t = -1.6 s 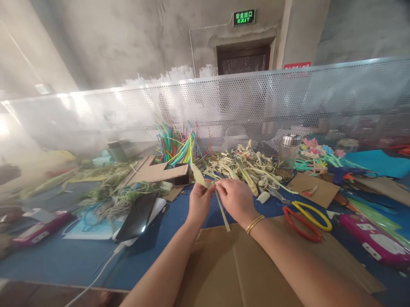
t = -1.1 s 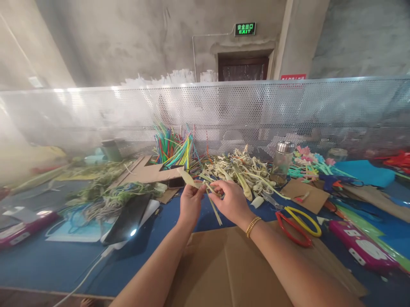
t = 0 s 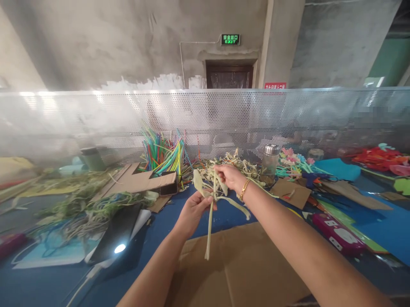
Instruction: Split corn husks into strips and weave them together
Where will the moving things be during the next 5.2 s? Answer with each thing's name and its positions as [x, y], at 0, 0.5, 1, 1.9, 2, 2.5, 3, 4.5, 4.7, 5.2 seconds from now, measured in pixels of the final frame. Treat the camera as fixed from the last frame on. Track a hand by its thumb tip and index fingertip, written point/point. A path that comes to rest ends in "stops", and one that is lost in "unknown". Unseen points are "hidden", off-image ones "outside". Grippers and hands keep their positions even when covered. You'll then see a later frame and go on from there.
woven corn husk strips: [211, 194] [210, 194] [214, 197] [209, 196] [211, 195] [203, 213] [215, 196] [215, 193] [214, 196] [211, 194]
left hand: [215, 197]/[215, 194] [212, 194]/[211, 195] [220, 202]/[219, 211] [214, 197]/[210, 192] [215, 198]/[211, 193] [211, 207]/[211, 210] [220, 199]/[212, 195] [219, 194]/[217, 191] [222, 198]/[217, 193] [216, 195]/[213, 194]
right hand: [212, 168]/[216, 171] [217, 188]/[218, 192] [224, 190]/[223, 193] [218, 197]/[218, 192] [216, 197]/[216, 190] [198, 217]/[201, 222] [219, 184]/[220, 203] [222, 201]/[225, 202] [223, 202]/[225, 209] [229, 204]/[229, 213]

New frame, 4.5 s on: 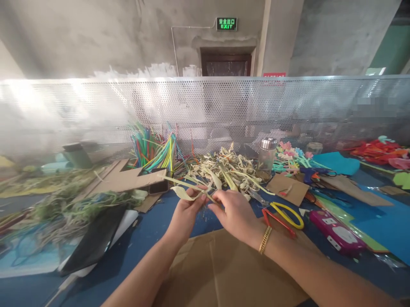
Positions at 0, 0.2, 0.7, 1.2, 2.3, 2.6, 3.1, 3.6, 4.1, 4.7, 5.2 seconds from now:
left hand: [208, 195]/[207, 191] [211, 199]/[206, 192] [205, 196]/[202, 194] [207, 197]/[202, 192] [210, 199]/[204, 198] [212, 201]/[209, 197] [210, 202]/[209, 198] [210, 203]/[208, 200] [209, 201]/[209, 202] [211, 200]/[209, 200] [206, 194]/[212, 201]
right hand: [211, 201]/[216, 203] [214, 202]/[216, 210] [219, 205]/[219, 214] [220, 203]/[221, 212] [213, 206]/[216, 192] [217, 198]/[218, 200] [216, 200]/[211, 196] [213, 204]/[205, 203] [217, 199]/[209, 198] [212, 205]/[217, 209] [218, 202]/[222, 208]

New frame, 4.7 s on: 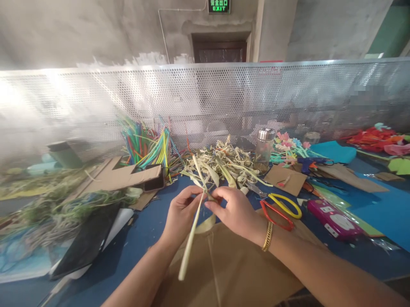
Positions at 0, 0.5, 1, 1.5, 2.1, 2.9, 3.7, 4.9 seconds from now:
woven corn husk strips: [204, 194] [205, 195] [207, 205] [207, 192] [206, 191] [209, 197] [207, 196] [212, 209]
left hand: [208, 195]/[206, 195] [202, 189]/[209, 196] [214, 201]/[210, 208] [206, 195]/[211, 197] [209, 197]/[204, 189] [211, 201]/[207, 198] [208, 198]/[206, 197] [214, 209]/[209, 215]
right hand: [209, 200]/[215, 204] [215, 197]/[220, 202] [215, 197]/[224, 204] [219, 189]/[223, 198] [218, 192]/[223, 203] [210, 197]/[214, 198] [209, 201]/[203, 193] [238, 162]/[242, 170]

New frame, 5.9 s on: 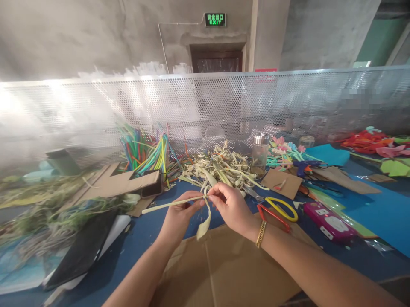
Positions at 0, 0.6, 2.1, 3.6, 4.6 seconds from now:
woven corn husk strips: [204, 196] [202, 196] [203, 199] [204, 206] [210, 196]
right hand: [212, 198]/[210, 199] [210, 200]/[208, 203] [209, 201]/[204, 202] [206, 211]/[204, 212] [209, 197]/[213, 199]

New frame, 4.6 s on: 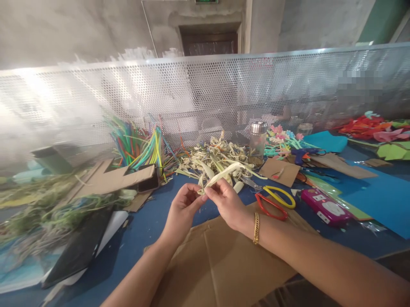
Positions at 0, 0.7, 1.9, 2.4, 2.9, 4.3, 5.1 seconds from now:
woven corn husk strips: [206, 188] [204, 187] [199, 188] [191, 188] [192, 191] [201, 187] [185, 187]
left hand: [207, 197]/[201, 193] [204, 193]/[200, 189] [201, 192]/[200, 190] [194, 188]/[190, 188] [197, 191]/[193, 190] [203, 194]/[202, 187] [189, 184]/[189, 191]
right hand: [205, 189]/[209, 191] [205, 189]/[206, 190] [203, 191]/[200, 194] [219, 173]/[219, 171] [201, 197]/[197, 197] [200, 189]/[205, 193] [194, 219]/[186, 220]

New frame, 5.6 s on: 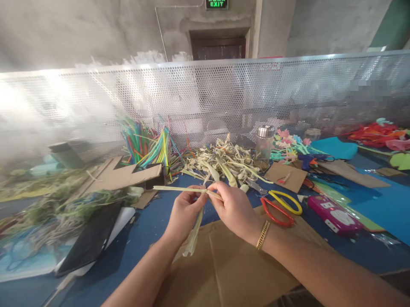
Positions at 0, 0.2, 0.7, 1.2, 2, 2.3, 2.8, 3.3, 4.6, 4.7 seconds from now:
left hand: [210, 194]/[208, 193] [212, 196]/[212, 195] [210, 195]/[209, 200] [203, 186]/[201, 193] [204, 189]/[202, 193] [205, 191]/[204, 193] [208, 196]/[206, 196] [207, 193]/[205, 195] [208, 197]/[212, 193] [208, 196]/[212, 194]
right hand: [211, 195]/[210, 191] [212, 195]/[212, 195] [214, 193]/[214, 196] [209, 194]/[213, 204] [208, 194]/[212, 203] [209, 194]/[212, 204] [216, 194]/[218, 204] [216, 194]/[216, 189] [215, 197]/[214, 203] [214, 195]/[213, 200]

